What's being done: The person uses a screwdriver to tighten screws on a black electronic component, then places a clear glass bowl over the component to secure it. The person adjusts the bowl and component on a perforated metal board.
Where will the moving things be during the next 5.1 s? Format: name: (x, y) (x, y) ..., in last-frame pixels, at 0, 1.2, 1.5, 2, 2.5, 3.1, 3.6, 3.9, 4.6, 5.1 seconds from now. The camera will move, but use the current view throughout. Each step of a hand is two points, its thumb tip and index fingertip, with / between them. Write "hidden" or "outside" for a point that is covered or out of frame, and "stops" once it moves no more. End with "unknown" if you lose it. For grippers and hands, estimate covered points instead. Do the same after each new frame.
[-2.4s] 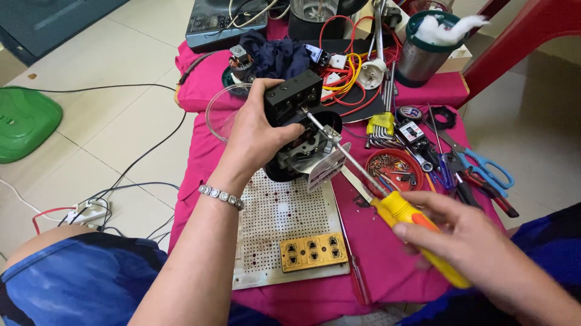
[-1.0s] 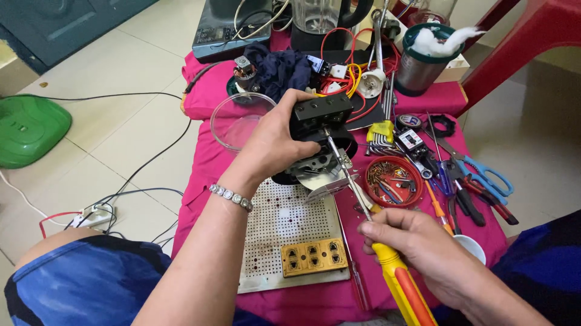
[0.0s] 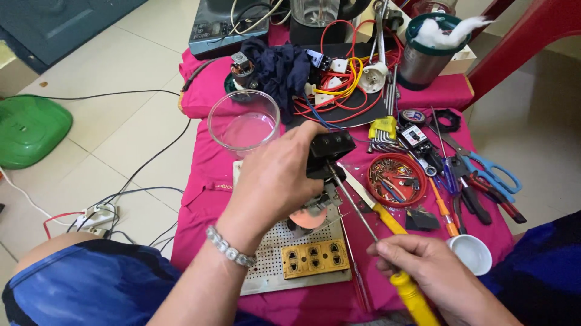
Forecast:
black electric meter assembly: (318, 177) (315, 150) (311, 151) (316, 150) (315, 154) (311, 154) (307, 155) (306, 156) (302, 151) (279, 154)
large yellow and red screwdriver: (390, 263) (390, 248) (381, 240) (383, 246) (397, 250) (393, 229) (411, 209) (383, 233) (397, 200) (406, 199)
left hand: (309, 179)/(317, 136) (306, 158)/(302, 112) (303, 159)/(295, 110) (308, 158)/(308, 111) (307, 160)/(305, 110) (300, 159)/(294, 111) (298, 161)/(292, 109) (301, 163)/(297, 110) (300, 158)/(285, 106) (272, 155)/(241, 115)
right hand: (384, 247)/(371, 254) (370, 213)/(348, 213) (366, 213)/(356, 214) (372, 199)/(335, 188) (375, 204)/(345, 204) (369, 206)/(364, 195) (370, 200)/(365, 184) (361, 202)/(356, 202) (385, 176)/(393, 172) (390, 170)/(391, 169)

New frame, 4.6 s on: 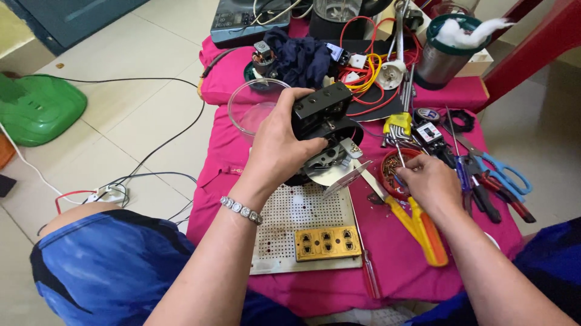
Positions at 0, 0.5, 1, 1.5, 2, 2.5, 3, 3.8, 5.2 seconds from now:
black electric meter assembly: (327, 139) (302, 142) (288, 145) (318, 132) (326, 133) (323, 136) (315, 137) (323, 139) (328, 141)
large yellow and red screwdriver: (411, 197) (420, 197) (425, 190) (427, 188) (427, 188) (427, 188) (429, 172) (420, 209) (421, 226)
left hand: (324, 146)/(313, 94) (297, 141)/(269, 101) (274, 144)/(245, 114) (316, 135)/(294, 94) (327, 132)/(309, 95) (315, 137)/(295, 93) (307, 140)/(287, 97) (316, 145)/(302, 100) (321, 148)/(313, 100)
right hand: (400, 173)/(408, 170) (406, 168)/(406, 167) (408, 169)/(416, 163) (349, 125)/(345, 118) (345, 121)/(346, 120) (417, 156)/(430, 156) (419, 157)/(402, 153) (404, 192)/(383, 202) (412, 202)/(385, 224)

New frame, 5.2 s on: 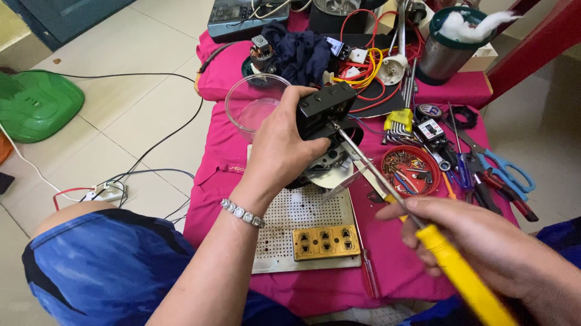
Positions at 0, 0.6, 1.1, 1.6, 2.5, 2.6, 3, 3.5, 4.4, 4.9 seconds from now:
black electric meter assembly: (327, 138) (327, 136) (323, 133) (320, 134) (328, 124) (327, 125) (323, 122) (322, 125) stops
large yellow and red screwdriver: (422, 226) (410, 219) (412, 215) (412, 207) (429, 193) (425, 196) (426, 185) (422, 186) (422, 193) (414, 199)
left hand: (320, 146)/(312, 96) (318, 145)/(309, 97) (315, 137)/(302, 90) (312, 135)/(294, 90) (318, 128)/(302, 80) (318, 129)/(301, 81) (315, 127)/(297, 79) (312, 127)/(295, 80) (313, 129)/(298, 79) (311, 132)/(293, 84)
right hand: (413, 201)/(385, 223) (407, 211)/(397, 219) (427, 228)/(388, 195) (452, 208)/(407, 221) (443, 242)/(441, 204) (445, 237)/(433, 211) (445, 241)/(440, 192) (440, 233)/(440, 197) (447, 233)/(435, 208) (460, 218)/(430, 226)

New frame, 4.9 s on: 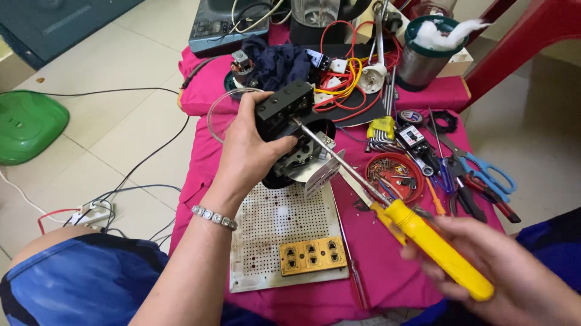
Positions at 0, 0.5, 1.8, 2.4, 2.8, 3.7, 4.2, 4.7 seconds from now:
large yellow and red screwdriver: (390, 206) (391, 204) (388, 192) (391, 194) (393, 195) (394, 200) (392, 204) (393, 229)
left hand: (288, 144)/(268, 97) (290, 143)/(267, 98) (281, 119)/(256, 105) (285, 118)/(259, 102) (290, 116)/(265, 103) (291, 118)/(270, 100) (297, 116)/(270, 99) (308, 123)/(286, 103)
right hand: (437, 224)/(410, 232) (434, 229)/(414, 235) (420, 237)/(420, 202) (422, 243)/(420, 202) (421, 232)/(413, 205) (423, 230)/(414, 210) (412, 236)/(407, 205) (396, 213)/(367, 225)

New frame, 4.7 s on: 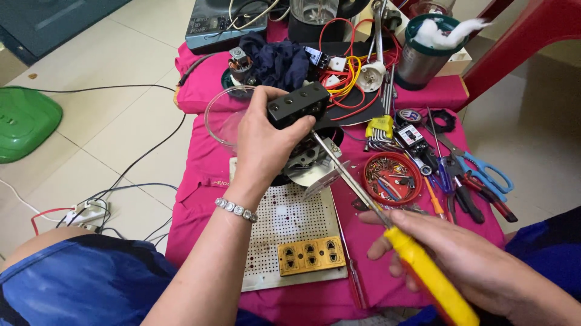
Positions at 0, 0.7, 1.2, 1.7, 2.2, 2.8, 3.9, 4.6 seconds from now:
black electric meter assembly: (304, 141) (305, 141) (308, 141) (309, 141) (291, 140) stops
large yellow and red screwdriver: (390, 229) (387, 225) (395, 223) (398, 214) (391, 196) (359, 209) stops
left hand: (306, 123)/(283, 102) (309, 126)/(288, 104) (311, 129)/(290, 106) (312, 130)/(291, 106) (295, 123)/(267, 101) (287, 121)/(262, 103) (286, 124)/(273, 104) (282, 121)/(267, 100)
right hand: (394, 213)/(365, 225) (378, 215)/(375, 223) (377, 195)/(366, 215) (368, 188)/(357, 195) (379, 175)/(386, 165) (308, 127)/(316, 143) (303, 132)/(312, 139) (300, 128)/(307, 137)

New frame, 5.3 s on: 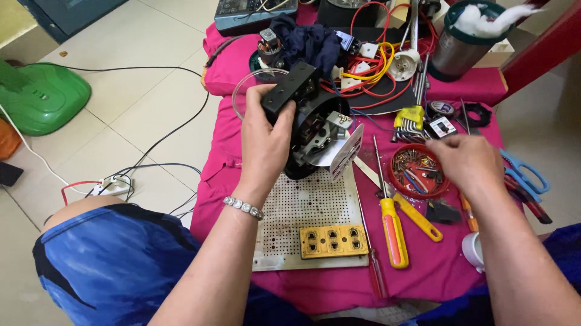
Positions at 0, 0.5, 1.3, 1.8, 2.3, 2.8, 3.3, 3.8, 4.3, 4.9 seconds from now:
black electric meter assembly: (311, 125) (319, 135) (343, 116) (327, 142) (327, 138) (327, 137) (324, 131) (324, 131) (325, 130) (331, 130)
large yellow and red screwdriver: (386, 198) (386, 198) (386, 198) (386, 198) (386, 198) (387, 201) (417, 197) (415, 203) (417, 208) (423, 213)
left hand: (290, 107)/(275, 92) (260, 131)/(259, 135) (262, 101)/(256, 102) (327, 151)/(320, 95) (327, 136)/(308, 92) (332, 136)/(310, 91) (325, 125)/(303, 90) (326, 124)/(304, 90) (328, 125)/(305, 89) (332, 130)/(321, 76)
right hand: (428, 142)/(438, 149) (395, 149)/(394, 151) (386, 114)/(390, 101) (345, 145)/(326, 92) (403, 188)/(417, 176) (376, 226)/(397, 222) (440, 231)/(425, 211) (438, 237)/(423, 222) (461, 226)/(415, 234) (463, 238)/(420, 251)

